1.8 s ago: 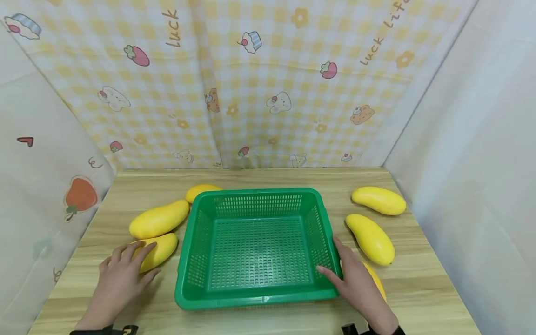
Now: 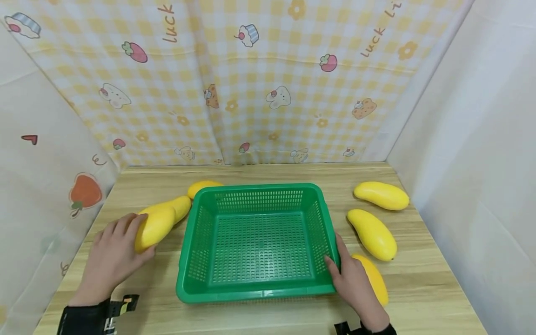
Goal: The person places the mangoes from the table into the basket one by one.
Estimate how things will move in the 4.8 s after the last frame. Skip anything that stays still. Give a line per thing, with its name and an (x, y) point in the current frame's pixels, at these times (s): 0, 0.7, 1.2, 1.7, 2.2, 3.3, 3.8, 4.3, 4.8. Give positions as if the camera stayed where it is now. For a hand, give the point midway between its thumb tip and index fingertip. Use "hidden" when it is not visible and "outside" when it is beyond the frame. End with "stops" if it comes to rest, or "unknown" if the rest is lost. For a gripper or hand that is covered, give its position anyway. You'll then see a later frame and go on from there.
yellow mango: (151, 231) (173, 208) (207, 202) (231, 206) (235, 212) (238, 222) stops
left hand: (144, 234) (166, 210) (203, 202) (228, 207) (236, 213) (239, 225) (241, 226) (239, 224) (233, 214)
right hand: (328, 246) (329, 246) (328, 246) (330, 251) (329, 255) (330, 258) (329, 262) stops

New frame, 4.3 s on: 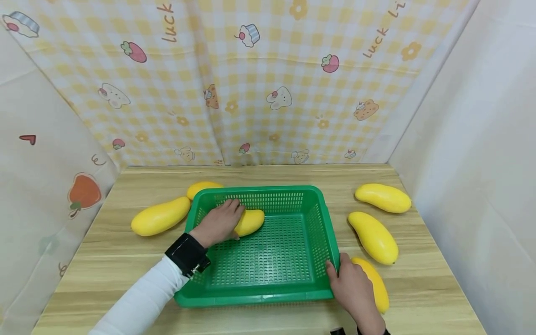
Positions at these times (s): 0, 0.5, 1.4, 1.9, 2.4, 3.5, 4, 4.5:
large yellow mango: (161, 217) (161, 217) (161, 217) (165, 211) (165, 215) (162, 224) (158, 211) (160, 188)
left hand: (238, 225) (232, 216) (180, 193) (163, 211) (154, 217) (151, 214) (151, 202) (156, 186)

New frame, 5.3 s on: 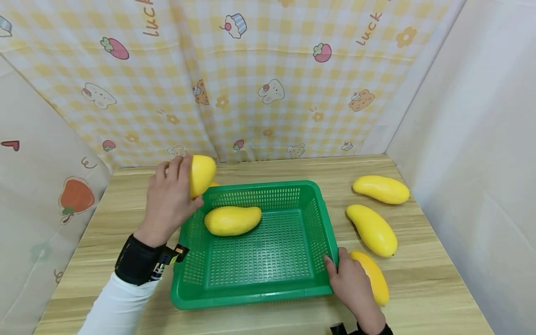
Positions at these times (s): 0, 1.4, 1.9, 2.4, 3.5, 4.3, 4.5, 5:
large yellow mango: (195, 178) (275, 202) (283, 210) (285, 215) (285, 220) stops
left hand: (189, 179) (274, 202) (285, 207) (290, 213) (291, 218) (291, 218) (290, 217) (264, 200)

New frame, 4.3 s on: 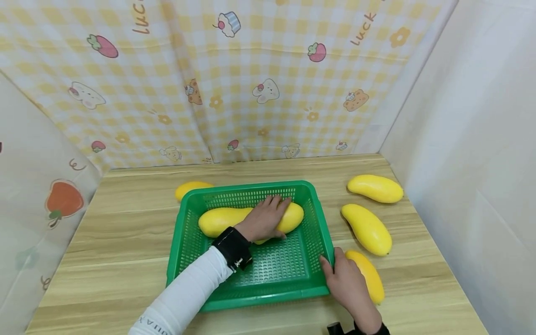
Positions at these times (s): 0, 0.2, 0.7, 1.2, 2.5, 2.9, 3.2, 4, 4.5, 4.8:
small orange-yellow mango: (193, 190) (193, 190) (193, 190) hidden (196, 189) (198, 189) (198, 189) (195, 189) (180, 193) (171, 187)
left hand: (286, 219) (285, 218) (259, 201) (214, 184) (181, 188) (187, 187) (189, 188) (182, 188) (172, 194) (163, 188)

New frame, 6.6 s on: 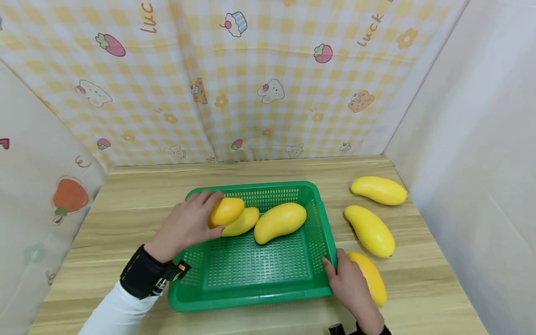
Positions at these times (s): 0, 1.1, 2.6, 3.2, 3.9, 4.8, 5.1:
small orange-yellow mango: (224, 212) (235, 248) (233, 250) stops
left hand: (218, 213) (232, 250) (225, 251) (179, 247) (181, 246) (181, 252) (181, 252)

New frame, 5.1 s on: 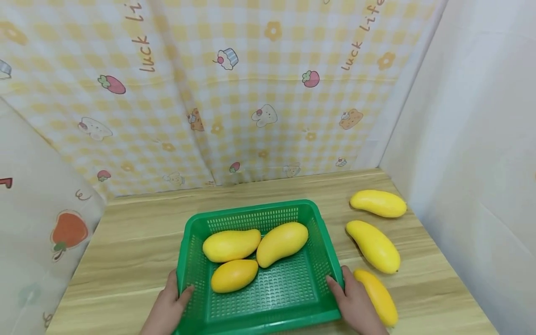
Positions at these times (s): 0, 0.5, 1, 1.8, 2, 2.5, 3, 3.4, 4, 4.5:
right hand: (325, 278) (326, 278) (326, 278) (328, 278) (327, 278) (326, 279) (326, 278) (332, 276) (367, 271) (363, 280)

